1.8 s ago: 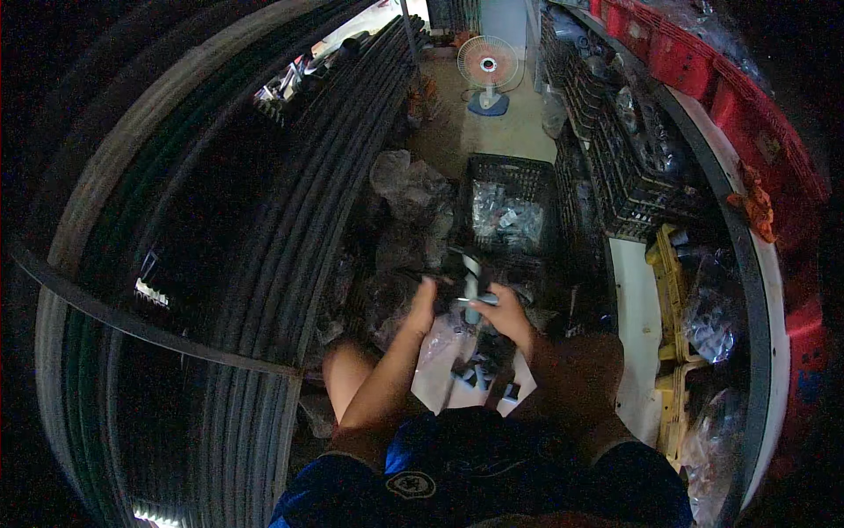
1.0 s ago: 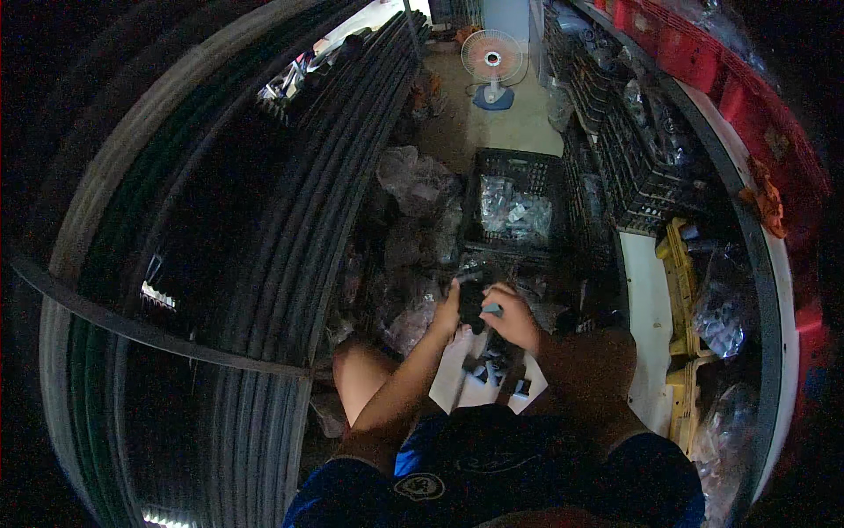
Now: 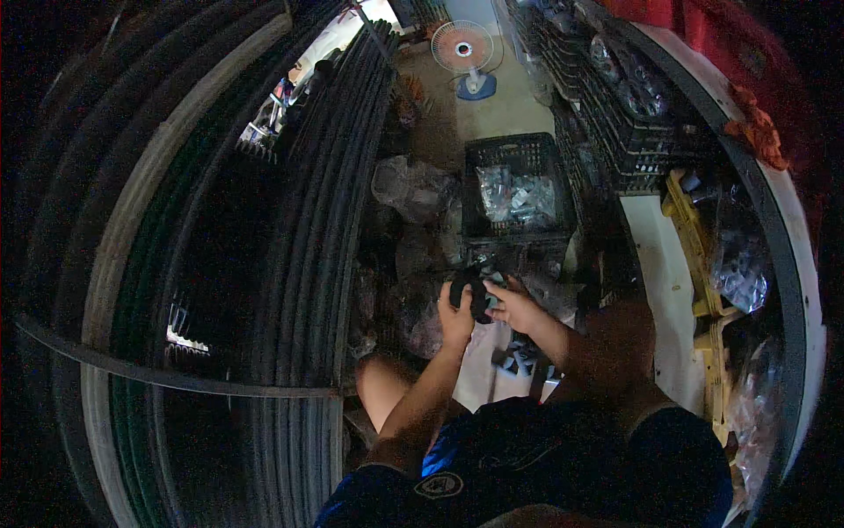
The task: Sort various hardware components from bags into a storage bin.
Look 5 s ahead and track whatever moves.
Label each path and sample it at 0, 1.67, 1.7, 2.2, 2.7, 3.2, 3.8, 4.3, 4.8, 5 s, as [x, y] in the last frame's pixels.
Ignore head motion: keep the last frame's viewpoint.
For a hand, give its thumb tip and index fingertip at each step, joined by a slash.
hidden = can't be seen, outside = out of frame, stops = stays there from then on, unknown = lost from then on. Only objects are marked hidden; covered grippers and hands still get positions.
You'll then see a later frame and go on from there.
black cloth with white markings: [470, 294] [336, 296] [337, 297] [329, 304] [331, 301] [337, 298] [392, 306] [382, 307] [399, 308] [395, 309]
grey PVC tee fitting: [491, 301] [467, 297] [463, 298] [435, 314] [437, 315] [455, 331] hidden hidden hidden hidden
clear pinkish plastic bag: [425, 330] [425, 330] [425, 330] [425, 330] [425, 330] [425, 330] [450, 348] [424, 343] [429, 338] [433, 339]
left hand: [471, 288]/[468, 286] [341, 286]/[335, 287] [339, 290]/[335, 290] [325, 302]/[325, 297] [328, 301]/[331, 296] [340, 294]/[334, 284] [389, 303]/[371, 288] [381, 299]/[364, 292] [400, 303]/[385, 297] [394, 301]/[380, 296]
right hand: [490, 284]/[488, 282] [485, 298]/[485, 290] [477, 302]/[477, 292] [432, 318]/[422, 307] [442, 317]/[429, 303] [465, 329]/[455, 322] [478, 344]/[479, 341] [446, 328]/[454, 323] [462, 331]/[437, 300] [448, 321]/[446, 306]

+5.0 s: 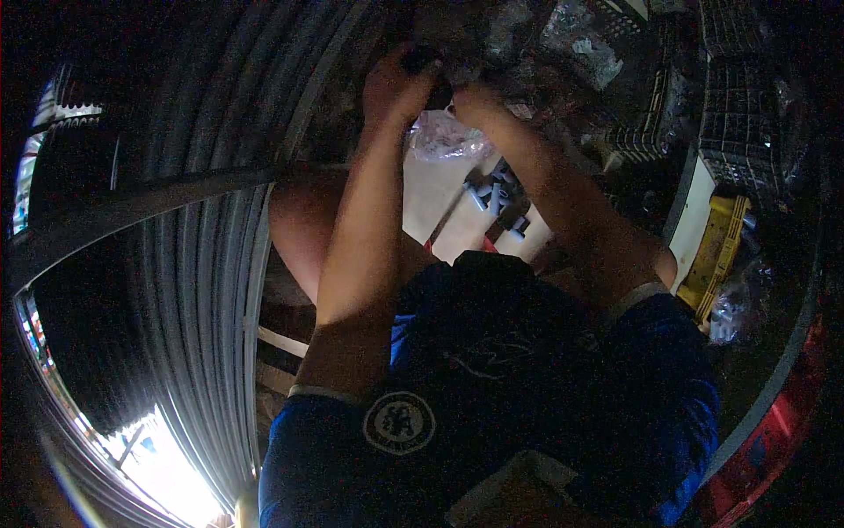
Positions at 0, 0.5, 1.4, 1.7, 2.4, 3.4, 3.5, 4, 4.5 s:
black cloth with white markings: [429, 75] [355, 65] [470, 10] [475, 24] [538, 140] [542, 154] [542, 151] [550, 126] [541, 146]
grey PVC tee fitting: [479, 195] [479, 195] [495, 189] [605, 158] [571, 156] [567, 164] [570, 161] [590, 125] [569, 143]
clear pinkish plastic bag: [446, 135] [476, 131] stops
left hand: [439, 65]/[410, 48] [342, 50]/[367, 37] [413, 23]/outside [415, 37]/[450, 5] [541, 120]/[538, 117] [556, 155]/[555, 134] [558, 151]/[556, 131] [556, 116]/[546, 101] [563, 143]/[548, 112]
right hand: [458, 117]/[462, 98] [477, 211]/[477, 199] [487, 195]/[479, 172] [594, 164]/[607, 131] [558, 162]/[574, 147] [571, 147]/[561, 152] [573, 146]/[564, 150] [601, 141]/[593, 136] [557, 159]/[570, 134]

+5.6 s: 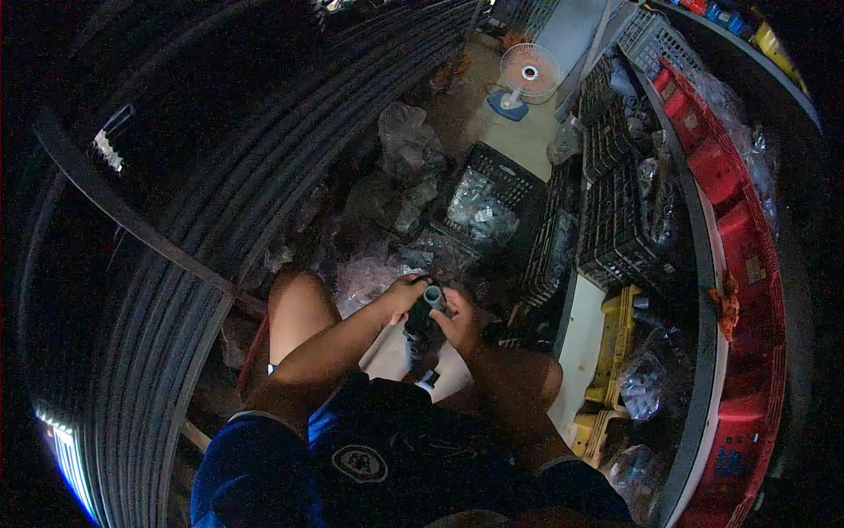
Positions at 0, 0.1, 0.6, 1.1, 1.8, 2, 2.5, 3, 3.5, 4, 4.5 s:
black cloth with white markings: [418, 313] [420, 308] [429, 291] [428, 291] [421, 291] [422, 286] [412, 294] [408, 280] [427, 299] [428, 295] [439, 337]
grey PVC tee fitting: [434, 298] [441, 293] [444, 308] [460, 280] [443, 287] [438, 300] [437, 293] [429, 300] [446, 274] [447, 302] [414, 294]
left hand: [430, 279]/[430, 282] [430, 282]/[427, 283] [440, 281]/[439, 272] [428, 275]/[432, 269] [430, 269]/[426, 273] [432, 279]/[424, 273] [417, 269]/[416, 272] [402, 254]/[418, 266] [431, 284]/[417, 282] [438, 280]/[437, 286] [452, 331]/[458, 315]
right hand: [434, 311]/[436, 289] [435, 308]/[440, 290] [454, 290]/[443, 289] [457, 291]/[470, 281] [437, 299]/[448, 290] [443, 296]/[439, 305] [434, 302]/[443, 292] [429, 306]/[439, 291] [445, 290]/[454, 280] [441, 309]/[445, 295] [443, 281]/[451, 270]

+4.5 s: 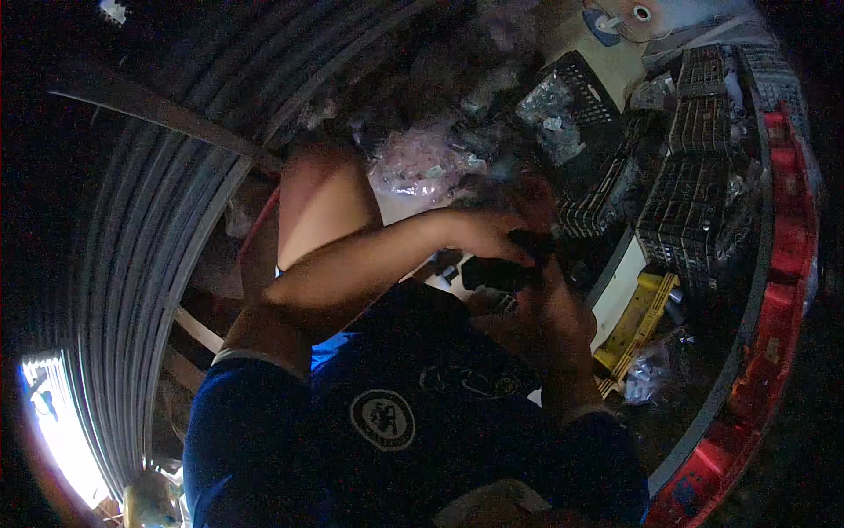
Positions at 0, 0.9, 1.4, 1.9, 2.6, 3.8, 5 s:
black cloth with white markings: [508, 264] [519, 243] [510, 231] [411, 106] [467, 121] [473, 174] [485, 173]
grey PVC tee fitting: [477, 193] [417, 159] hidden hidden hidden hidden hidden
left hand: [530, 265]/[533, 244] [536, 238]/[540, 215] [521, 229]/[519, 220] [393, 104]/[436, 110] [429, 97]/[474, 96] [490, 159]/[490, 160] [492, 173]/[497, 163]
right hand: [511, 189]/[521, 178] [424, 169]/[425, 159] [419, 204]/[417, 179] [413, 259]/[418, 239] [452, 208]/[463, 193] [501, 194]/[506, 183] [516, 189]/[503, 195]

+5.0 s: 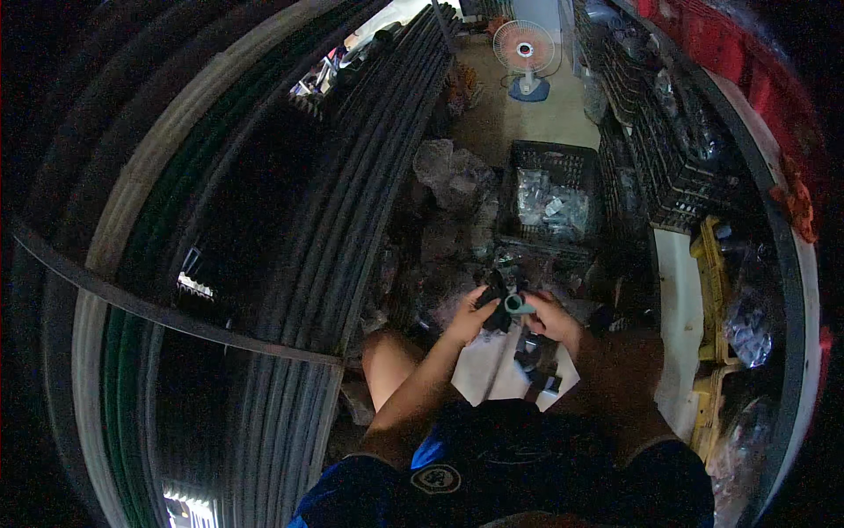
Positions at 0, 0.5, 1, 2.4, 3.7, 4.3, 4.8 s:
black cloth with white markings: [494, 304] [479, 290] [498, 287] [500, 317] [503, 318] [517, 305] [524, 332]
grey PVC tee fitting: [516, 305] [510, 281] [523, 284] [521, 306] [518, 315] [481, 306] [456, 300]
left hand: [498, 300]/[499, 290] [465, 280]/[491, 281] [487, 287]/[484, 269] [501, 303]/[506, 301] [499, 295]/[503, 298] [500, 284]/[504, 283] [512, 295]/[530, 306]
right hand: [523, 295]/[521, 306] [523, 292]/[526, 275] [524, 298]/[531, 273] [515, 309]/[509, 312] [517, 320]/[515, 303] [537, 305]/[535, 281] [462, 302]/[456, 292]

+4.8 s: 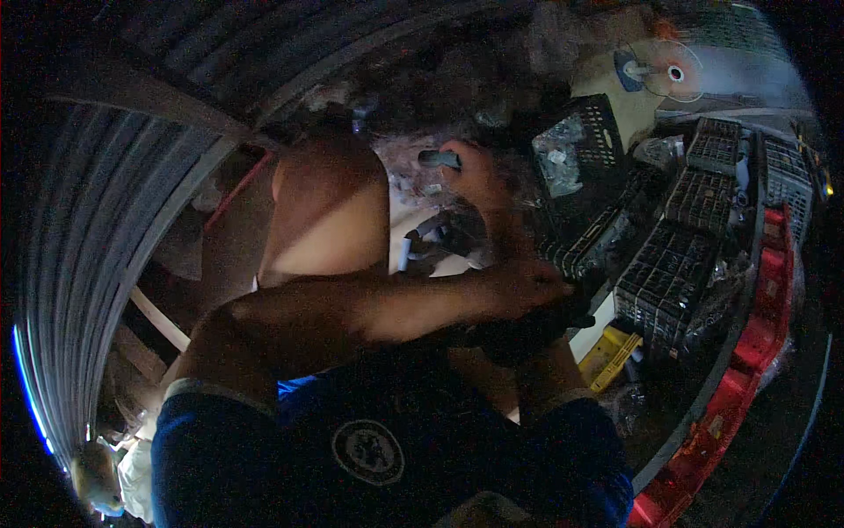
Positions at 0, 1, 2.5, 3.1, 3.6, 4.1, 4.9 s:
black cloth with white markings: [534, 323] [533, 311] [394, 157] [505, 202] [466, 217] [488, 214] [499, 214]
grey PVC tee fitting: hidden hidden hidden [539, 242] [521, 233] [514, 222] [504, 226]
left hand: [570, 293]/[553, 298] [557, 266]/[547, 272] [394, 152]/[425, 149] [507, 192]/[522, 187] [484, 182]/[472, 184] [506, 200]/[496, 193] [513, 213]/[515, 190]
right hand: [445, 170]/[448, 151] [419, 180]/[424, 169] [453, 243]/[455, 241] [544, 263]/[550, 245] [513, 251]/[531, 230] [510, 227]/[512, 222] [493, 233]/[507, 219]

